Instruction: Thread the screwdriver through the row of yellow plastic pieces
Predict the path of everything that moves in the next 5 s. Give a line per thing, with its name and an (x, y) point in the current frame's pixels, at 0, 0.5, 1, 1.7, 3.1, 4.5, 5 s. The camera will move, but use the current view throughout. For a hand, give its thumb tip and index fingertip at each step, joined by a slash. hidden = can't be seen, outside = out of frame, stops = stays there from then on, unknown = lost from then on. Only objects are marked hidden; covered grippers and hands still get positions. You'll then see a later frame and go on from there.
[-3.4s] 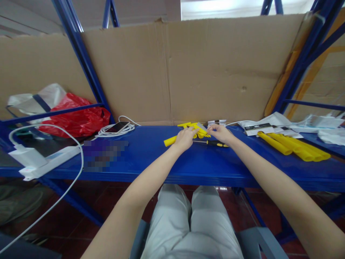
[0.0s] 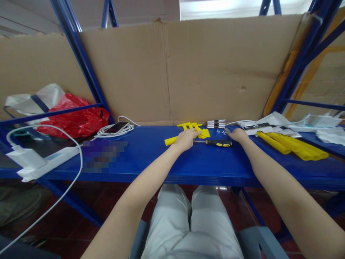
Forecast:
yellow plastic scraper handle: (185, 137) (186, 139) (187, 138) (187, 138) (184, 138) (201, 127) (187, 121)
left hand: (191, 136)/(200, 132) (191, 138)/(202, 133) (195, 137)/(204, 135) (195, 137)/(204, 135) (191, 135)/(201, 133) (194, 134)/(200, 124) (185, 124)/(187, 118)
right hand: (225, 130)/(229, 134) (212, 130)/(207, 123) (207, 134)/(198, 132) (211, 132)/(201, 131) (208, 134)/(207, 134) (211, 117)/(212, 118) (220, 111)/(217, 114)

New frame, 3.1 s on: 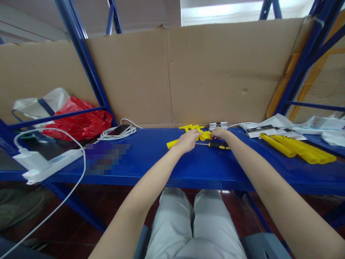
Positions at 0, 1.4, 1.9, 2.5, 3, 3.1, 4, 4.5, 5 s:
yellow plastic scraper handle: (187, 140) (204, 130) (190, 123) (184, 133) stops
yellow plastic scraper handle: (275, 144) (275, 144) (275, 144) (275, 144) (275, 144) (275, 144) (275, 144) (275, 144) (268, 133)
black and white card sleeve: (261, 132) (261, 132) (261, 132) (261, 132) (261, 132) (261, 132) (261, 132) (261, 132) (257, 121)
left hand: (194, 138)/(203, 135) (197, 137)/(202, 127) (188, 126)/(189, 121) (187, 137)/(186, 133) (184, 137)/(185, 133) (184, 137)/(186, 133) (184, 136)/(186, 137) (188, 133)/(191, 135) (191, 135)/(193, 138)
right hand: (210, 137)/(210, 137) (213, 120)/(215, 120) (223, 113)/(220, 116) (216, 120)/(216, 120) (215, 122)/(215, 121) (215, 122)/(215, 121) (208, 126)/(210, 125) (235, 121)/(235, 117) unknown

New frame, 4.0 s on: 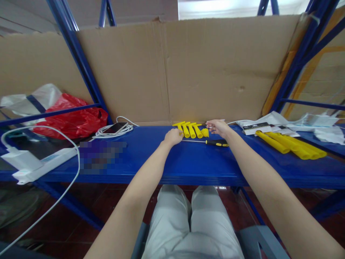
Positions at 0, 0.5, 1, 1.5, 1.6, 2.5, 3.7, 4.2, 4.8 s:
yellow plastic scraper handle: (270, 140) (270, 140) (263, 129) (254, 117) (246, 113) (203, 127) (194, 130) (193, 128) (182, 127)
black and white card sleeve: (257, 129) (257, 129) (253, 118) (250, 107) (241, 104) (195, 117) (185, 118) (186, 123) (184, 125)
left hand: (181, 134)/(183, 134) (185, 131)/(188, 132) (188, 133)/(190, 136) (189, 132)/(192, 132) (190, 131)/(192, 125) (191, 126)/(194, 125) (186, 116)/(187, 118) (182, 111)/(190, 116) (167, 114)/(173, 116)
right hand: (205, 124)/(206, 123) (232, 118)/(232, 115) unknown

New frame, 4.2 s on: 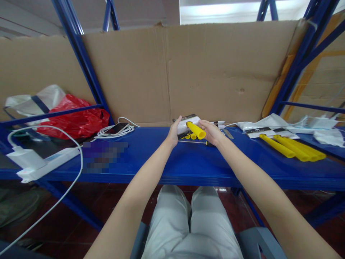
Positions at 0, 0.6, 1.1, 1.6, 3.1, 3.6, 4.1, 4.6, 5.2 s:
yellow plastic scraper handle: (194, 129) (182, 128) (168, 126) hidden (177, 135) (178, 135) (179, 137) stops
black and white card sleeve: (187, 124) (185, 126) (185, 125) (184, 125) (215, 116) (214, 121) stops
black and yellow screwdriver: (208, 143) (208, 143) (208, 143) (208, 143) (208, 143) (208, 143) (208, 143) (210, 143) (211, 135)
left hand: (182, 112)/(191, 118) (168, 115)/(174, 117) (171, 121)/(170, 119) unknown
right hand: (197, 120)/(199, 122) (195, 122)/(198, 125) (195, 122)/(199, 125) (190, 122)/(198, 128) (222, 115)/(225, 114) (219, 122)/(221, 117) (216, 130)/(216, 130) (215, 149)/(215, 145) (217, 138)/(215, 134)

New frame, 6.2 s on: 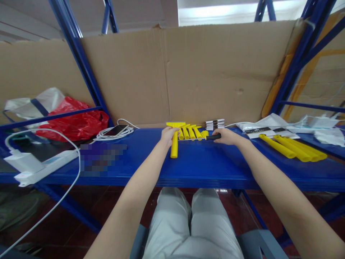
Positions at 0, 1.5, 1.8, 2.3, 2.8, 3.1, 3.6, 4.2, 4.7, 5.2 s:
black and yellow screwdriver: (209, 137) (215, 130) (215, 130) (215, 130) (215, 129) stops
left hand: (181, 128)/(177, 126) (178, 132)/(177, 130) (178, 132)/(177, 129) (176, 134)/(177, 130) stops
right hand: (215, 140)/(212, 138) (223, 133)/(221, 129) (223, 133)/(221, 129) (223, 133)/(221, 129) (224, 130)/(221, 126) (226, 128)/(223, 125) stops

